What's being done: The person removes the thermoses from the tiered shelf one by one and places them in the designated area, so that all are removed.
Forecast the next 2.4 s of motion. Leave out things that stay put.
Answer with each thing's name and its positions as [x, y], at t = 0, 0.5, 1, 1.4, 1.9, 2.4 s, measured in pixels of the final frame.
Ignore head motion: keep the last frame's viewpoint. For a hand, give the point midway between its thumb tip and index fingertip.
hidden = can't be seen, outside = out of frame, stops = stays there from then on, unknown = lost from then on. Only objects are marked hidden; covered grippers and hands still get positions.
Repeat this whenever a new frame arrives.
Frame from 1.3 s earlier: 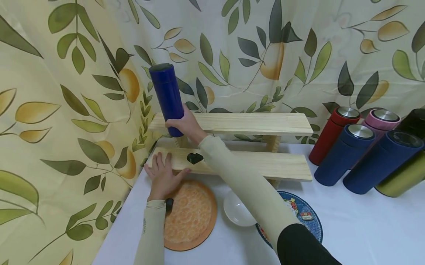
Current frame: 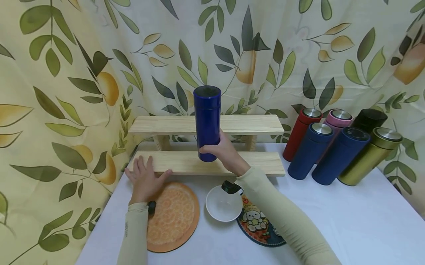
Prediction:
glossy royal blue thermos: [208, 123] [238, 132] [273, 141] [299, 150] [319, 164] hidden
right hand: [210, 138] [238, 146] [270, 153] [290, 160] [313, 169] unknown

